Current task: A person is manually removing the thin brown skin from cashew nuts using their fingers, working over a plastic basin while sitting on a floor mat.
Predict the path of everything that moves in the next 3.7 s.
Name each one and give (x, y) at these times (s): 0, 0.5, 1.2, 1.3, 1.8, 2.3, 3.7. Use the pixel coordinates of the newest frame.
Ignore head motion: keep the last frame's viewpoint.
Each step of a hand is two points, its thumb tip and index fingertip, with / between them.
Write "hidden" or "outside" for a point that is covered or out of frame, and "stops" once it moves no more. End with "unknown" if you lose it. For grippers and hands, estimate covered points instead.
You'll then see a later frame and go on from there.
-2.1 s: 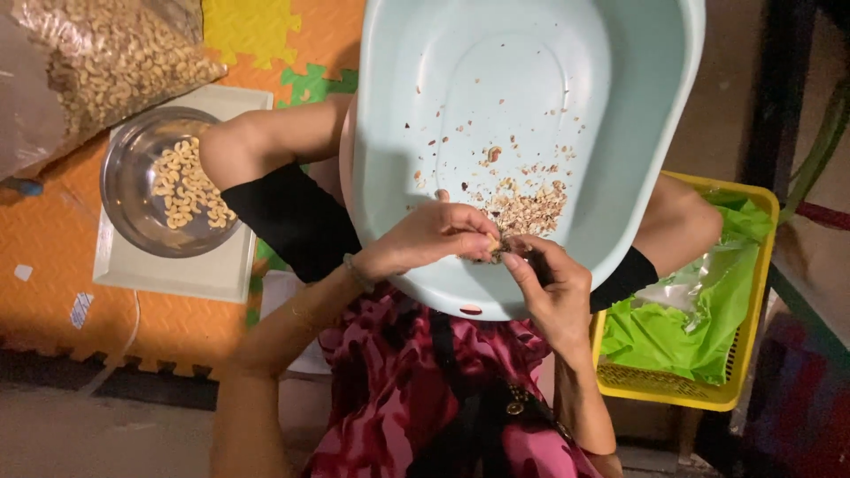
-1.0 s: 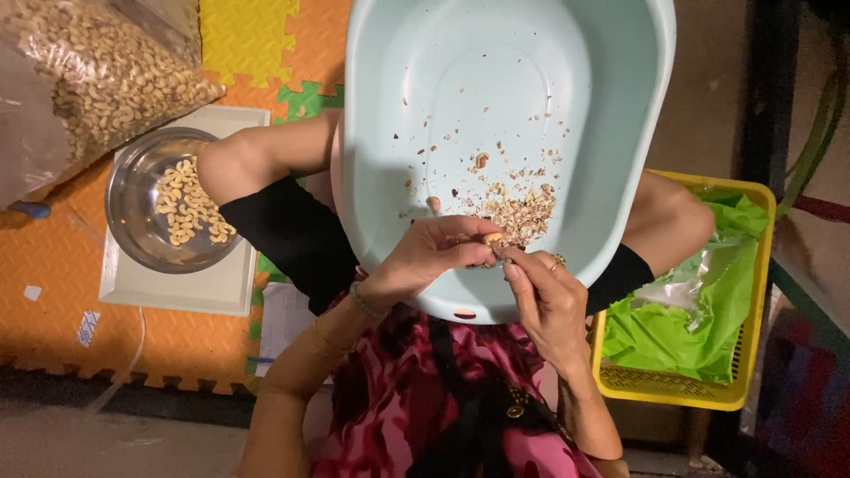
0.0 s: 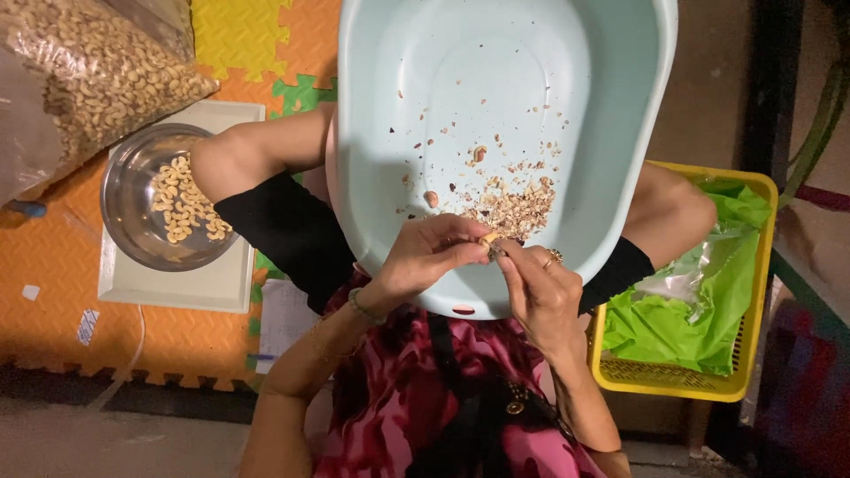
right hand: (505, 258)/(498, 247) (507, 259)/(497, 249) (505, 256)/(499, 248) (504, 257)/(500, 248) (521, 251)/(507, 243) (522, 253)/(505, 247) (512, 256)/(506, 245)

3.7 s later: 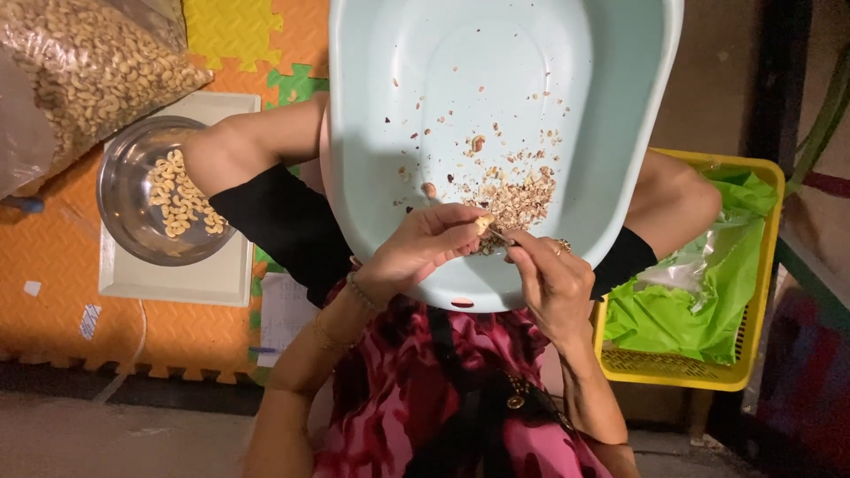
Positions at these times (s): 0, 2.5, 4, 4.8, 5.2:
small dark-handled peeling knife: (505, 238) (562, 355) (520, 247) stops
left hand: (470, 231)/(484, 212) (480, 321)/(493, 316) (391, 246)/(392, 245) (166, 191)/(174, 189) (140, 175)/(139, 154)
right hand: (512, 249)/(506, 238) (538, 347)/(538, 328) (503, 242)/(507, 237) (499, 250)/(504, 243) (501, 251)/(503, 236)

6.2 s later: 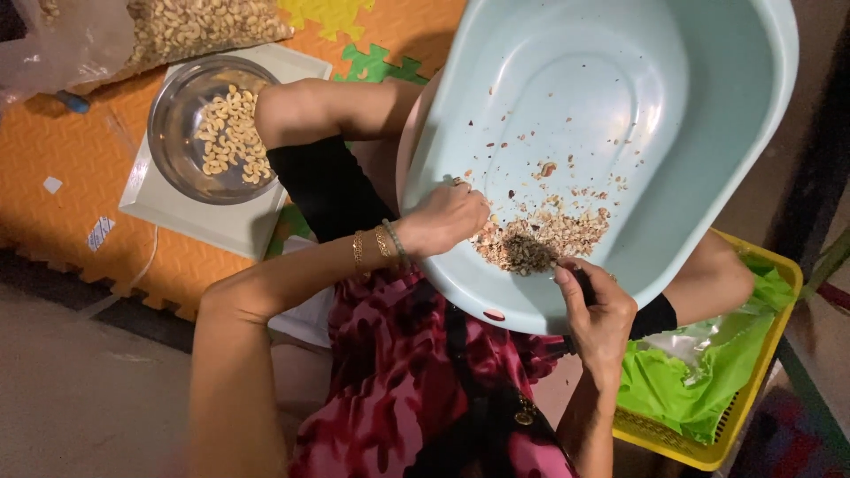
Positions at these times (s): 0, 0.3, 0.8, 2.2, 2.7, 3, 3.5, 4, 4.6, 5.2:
small dark-handled peeling knife: (579, 280) (559, 276) (545, 267) (533, 266) (534, 262) (532, 261) (530, 256) (533, 260) (532, 265) (528, 259)
cashew nut: hidden (506, 244) (526, 240) (523, 243) (524, 243) (521, 243) stops
left hand: (467, 222)/(468, 225) (511, 239)/(515, 234) (515, 255)/(533, 229) (516, 256)/(530, 236) (519, 261)/(530, 236) (516, 259)/(525, 231) (516, 259)/(523, 232) (508, 256)/(520, 231) stops
right hand: (560, 270)/(563, 261) (544, 269)/(540, 251) (541, 268)/(533, 252) (532, 267)/(528, 252) (533, 261)/(531, 249) (530, 261)/(531, 248) (528, 259)/(532, 247) (537, 263)/(533, 249) stops

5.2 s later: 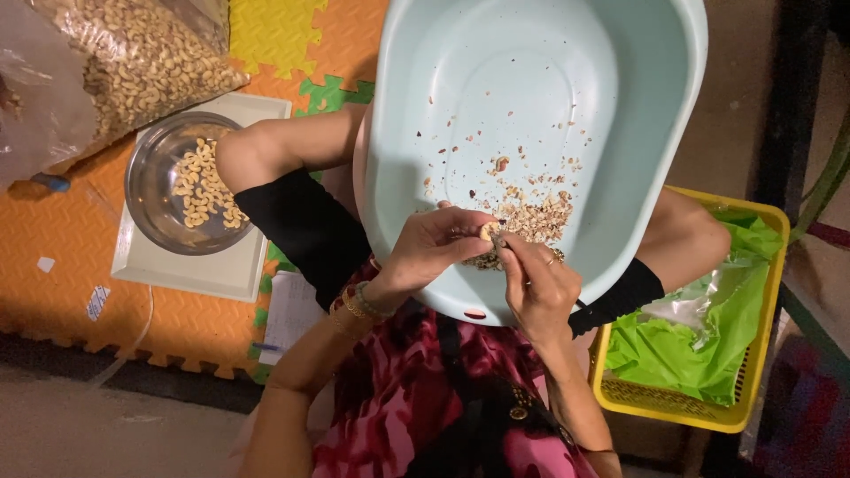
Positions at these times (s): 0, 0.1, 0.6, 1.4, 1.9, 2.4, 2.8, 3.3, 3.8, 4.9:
small dark-handled peeling knife: (499, 243) (501, 243) (517, 248) (511, 247) (511, 243) (506, 243) (511, 246) (502, 247) (501, 242) (507, 246)

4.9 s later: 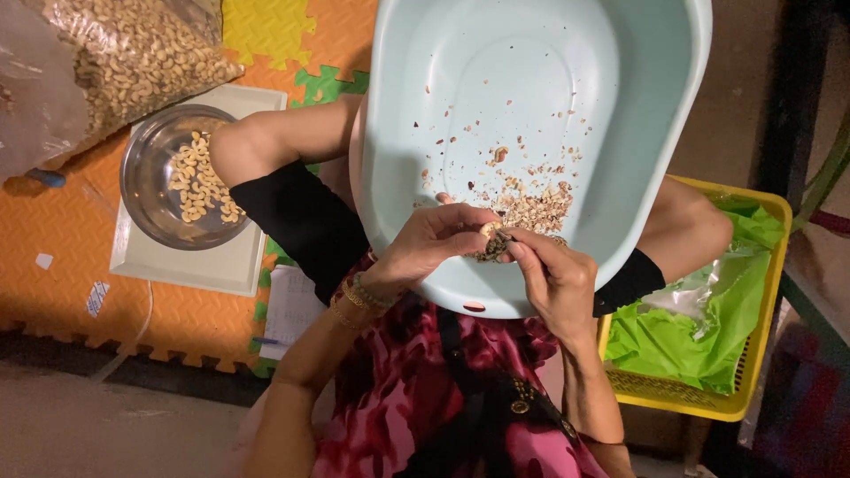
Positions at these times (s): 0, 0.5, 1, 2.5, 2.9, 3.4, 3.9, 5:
small dark-handled peeling knife: (506, 238) (511, 245) (533, 245) (505, 246) (507, 242) (502, 245) (498, 235) (528, 238)

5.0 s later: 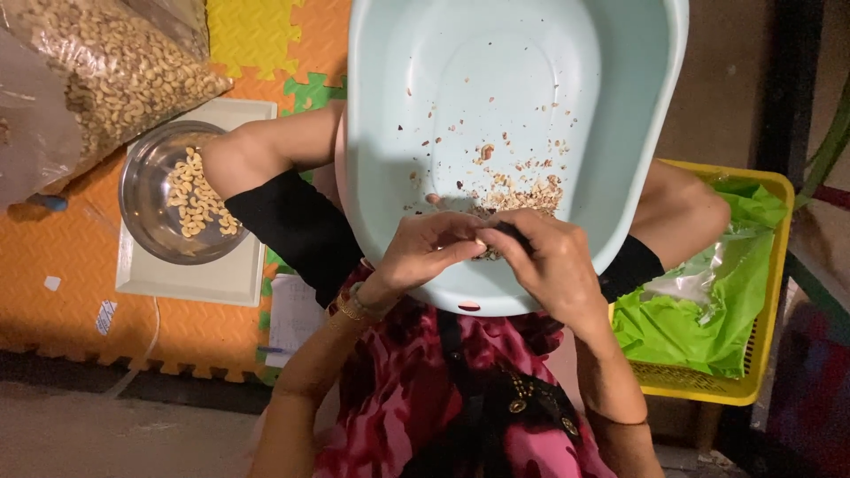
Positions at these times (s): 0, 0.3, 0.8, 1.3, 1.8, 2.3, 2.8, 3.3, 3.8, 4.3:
small dark-handled peeling knife: (513, 235) (500, 246) (495, 248) (493, 247) (491, 240) (499, 246) (496, 240) (500, 245) (517, 252) (525, 254)
right hand: (485, 234)/(486, 220) (511, 256)/(499, 250) (501, 256)/(489, 248) (500, 255)/(492, 246) (498, 248)/(497, 238) (506, 251)/(498, 246) (506, 243)/(491, 248) (506, 244)/(491, 262) (497, 249)/(494, 236) (501, 249)/(503, 239)

